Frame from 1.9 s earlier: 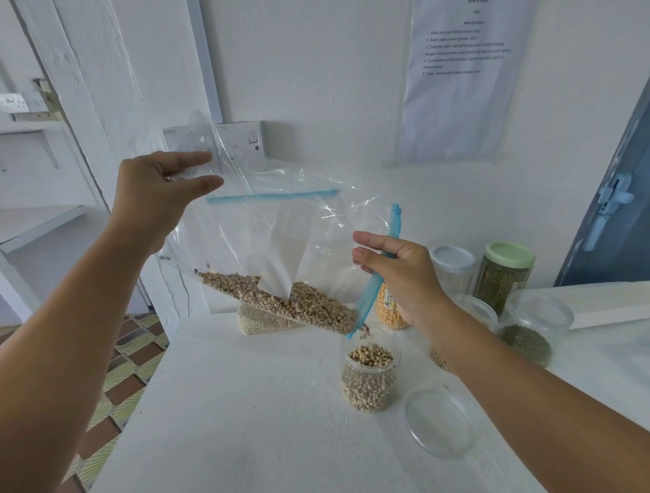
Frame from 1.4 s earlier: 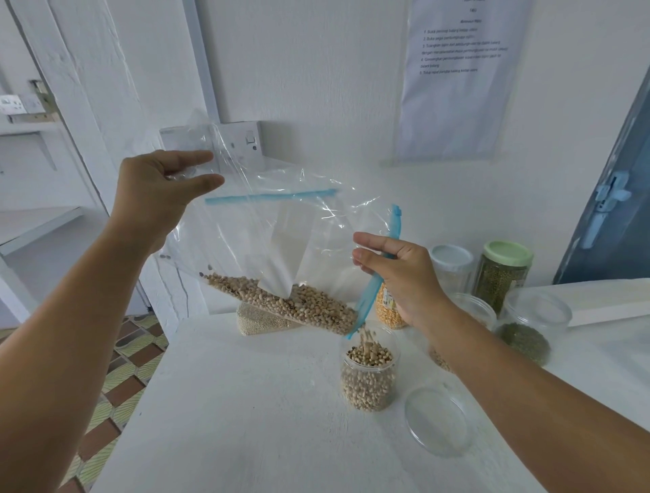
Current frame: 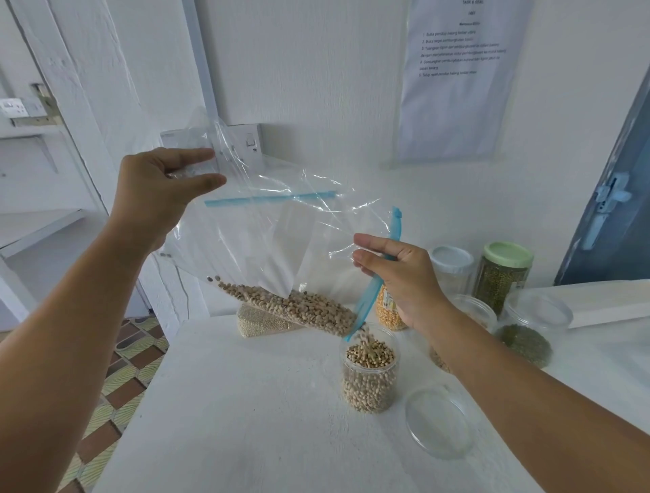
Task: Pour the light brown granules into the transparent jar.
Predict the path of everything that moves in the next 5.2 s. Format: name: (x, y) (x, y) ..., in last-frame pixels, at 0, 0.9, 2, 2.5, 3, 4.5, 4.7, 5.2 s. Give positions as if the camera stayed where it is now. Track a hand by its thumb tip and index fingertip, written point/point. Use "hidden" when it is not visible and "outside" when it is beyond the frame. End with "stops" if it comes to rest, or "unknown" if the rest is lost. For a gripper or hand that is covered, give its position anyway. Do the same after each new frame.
clear zip bag with blue seal: (289, 244) (292, 243) (295, 242) (295, 243) (296, 243) (307, 244) stops
left hand: (225, 176)/(209, 145) (233, 171)/(220, 138) (241, 169)/(228, 138) (242, 168)/(229, 139) (244, 166)/(231, 136) (267, 168)/(257, 142) (277, 174)/(269, 143) (246, 183)/(261, 151)
right hand: (356, 254)/(357, 237) (362, 259)/(364, 243) (366, 257)/(367, 240) (365, 259)/(366, 242) (366, 260)/(367, 244) (380, 270)/(382, 255) (385, 272)/(382, 258) (394, 268)/(390, 254)

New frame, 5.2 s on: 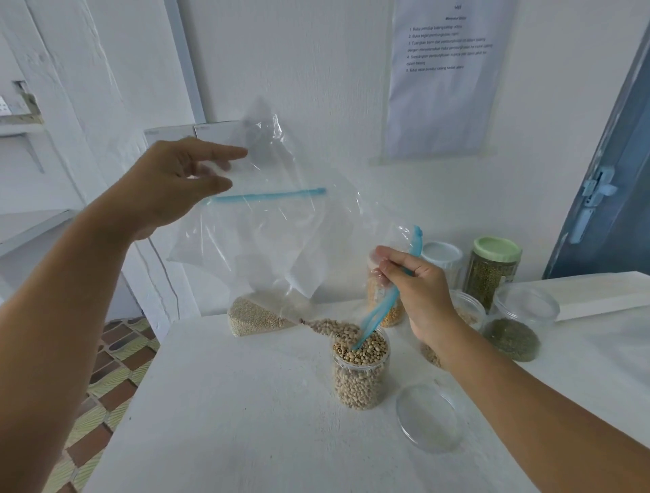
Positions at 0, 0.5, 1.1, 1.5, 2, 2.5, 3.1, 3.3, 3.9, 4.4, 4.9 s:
left hand: (230, 181)/(245, 148) (228, 173)/(235, 150) (227, 180)/(231, 147) (229, 169)/(248, 162) (240, 165)/(257, 162) (229, 160)/(254, 158) (252, 161)/(273, 162) (248, 161)/(269, 162) (248, 180)/(266, 178) (260, 248)/(261, 225) (330, 314)/(339, 304)
right hand: (382, 265)/(379, 251) (375, 263)/(372, 249) (376, 262)/(373, 246) (364, 272)/(367, 250) (381, 272)/(374, 256) (371, 275)/(369, 257) (382, 279)/(384, 255) (379, 277)/(381, 254) (370, 289)/(374, 259) stops

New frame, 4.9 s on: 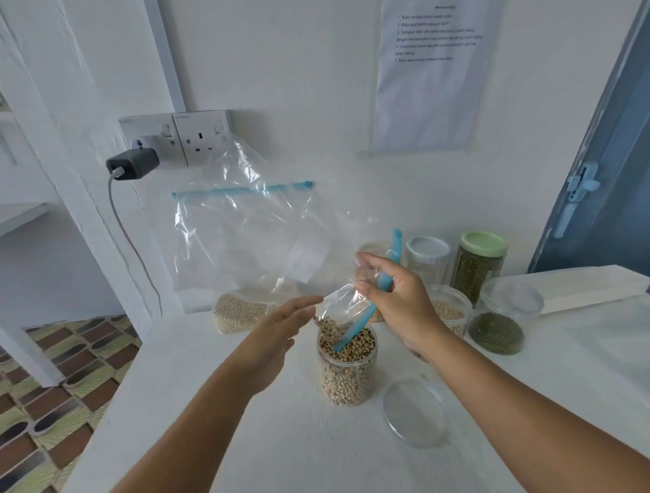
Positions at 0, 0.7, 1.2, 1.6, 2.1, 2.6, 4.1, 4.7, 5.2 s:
clear zip bag with blue seal: (289, 249) (293, 240) (290, 255) (297, 261) (303, 240) (302, 240) (311, 235) (321, 245) (318, 256)
left hand: (316, 311)/(326, 300) (330, 313)/(334, 299) (333, 314)/(335, 297) (332, 322)/(339, 309) (326, 303)/(336, 288) (323, 304)/(336, 290) (294, 286)/(304, 265) (300, 305)/(307, 269) (328, 248)/(335, 238)
right hand: (356, 281)/(358, 252) (363, 281)/(366, 251) (355, 309)/(343, 303) (359, 311)/(347, 317) (359, 305)/(351, 304) (356, 307)/(348, 303) (362, 301)/(348, 291) (377, 283)/(357, 255) (374, 269)/(346, 261)

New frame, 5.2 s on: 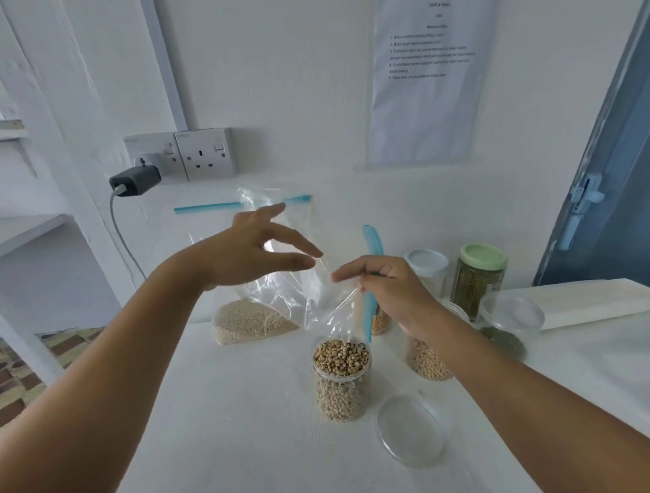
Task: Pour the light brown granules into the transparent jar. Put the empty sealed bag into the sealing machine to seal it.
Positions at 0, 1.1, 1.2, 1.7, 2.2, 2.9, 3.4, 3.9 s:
clear zip bag with blue seal: (310, 269) (319, 250) (320, 245) (310, 218) (264, 239) (399, 314) (636, 328) outside
left hand: (315, 263)/(324, 253) (302, 265)/(301, 280) (298, 263)/(305, 266) (278, 219)/(294, 207) (216, 192)/(225, 178) (337, 248)/(334, 221) (552, 261)/(515, 230) (611, 272)/(581, 242)
right hand: (366, 283)/(336, 275) (393, 244)/(373, 256) (400, 233)/(370, 246) (345, 251)/(356, 216) (318, 238)/(317, 215) (457, 253)/(449, 237) outside/(646, 248) outside

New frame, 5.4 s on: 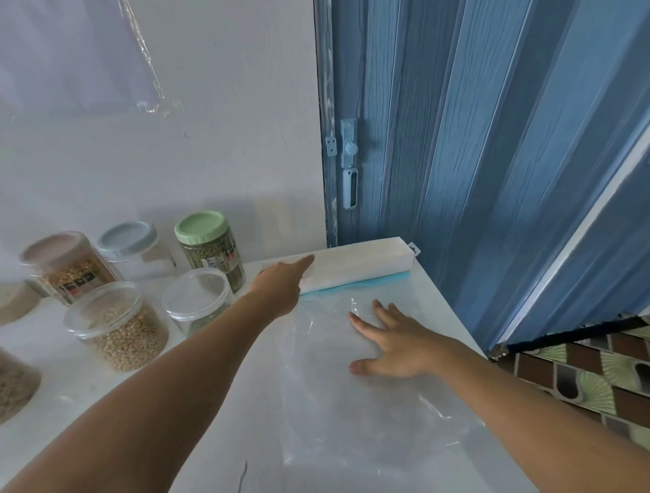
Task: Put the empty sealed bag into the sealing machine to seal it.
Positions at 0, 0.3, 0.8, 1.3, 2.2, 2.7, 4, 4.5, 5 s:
clear zip bag with blue seal: (371, 376) (371, 369) (367, 365) (366, 373) (362, 380) (358, 378) (358, 339) stops
transparent jar of light brown granules: (14, 384) (14, 384) (14, 384) (14, 384) (14, 384) (14, 384) (14, 384) (14, 384) outside
long white sealing machine: (353, 264) (356, 250) (356, 264) (337, 268) stops
left hand: (295, 283)/(311, 249) (295, 265)/(309, 234) (293, 277)/(310, 248) (343, 318)/(331, 273) (357, 449)/(338, 355) (349, 426)/(336, 360) (312, 405)/(293, 337) outside outside
right hand: (349, 367)/(350, 312) (347, 362)/(351, 308) (345, 343)/(349, 295) (361, 340)/(360, 306) (364, 417)/(373, 343) (365, 425)/(374, 346) (344, 399)/(356, 328) outside/(68, 368) outside/(32, 394)

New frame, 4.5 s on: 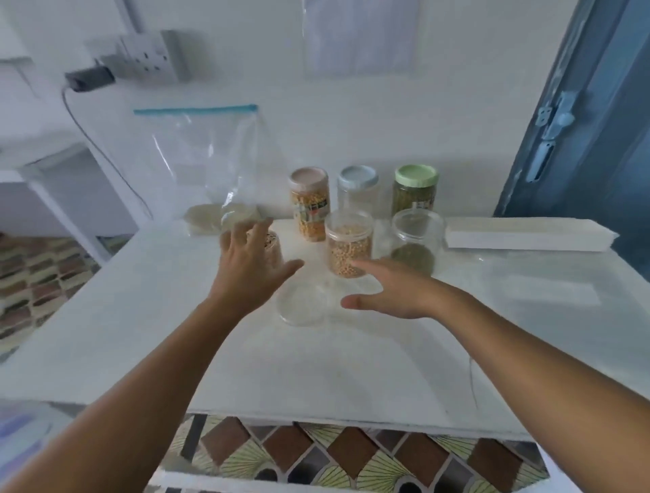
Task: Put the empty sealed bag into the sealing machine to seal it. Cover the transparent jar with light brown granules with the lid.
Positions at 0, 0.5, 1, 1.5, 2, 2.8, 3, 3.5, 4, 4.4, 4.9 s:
transparent jar of light brown granules: (269, 249) (260, 261) (260, 263) (266, 270) (268, 270) (269, 269) (268, 270) (269, 269) (270, 268) stops
clear round lid: (304, 302) (296, 303) (294, 273) (266, 235) (255, 244) (261, 245) (261, 246) (263, 245) stops
left hand: (300, 264)/(267, 218) (267, 258)/(229, 224) (268, 261)/(240, 231) (267, 274)/(258, 229) (259, 282)/(260, 233) (267, 282)/(267, 236) (268, 282)/(267, 236) (269, 284)/(267, 236) (269, 284)/(265, 233) (270, 286)/(263, 232) (278, 276)/(252, 214)
right hand: (340, 301)/(348, 255) (284, 330)/(295, 275) (288, 300)/(296, 235) (246, 249)/(274, 192) (245, 269)/(248, 211) (245, 268)/(266, 223) (245, 268)/(267, 224) (245, 262)/(277, 223) (251, 264)/(285, 225) (247, 261)/(290, 232) (264, 239)/(300, 220)

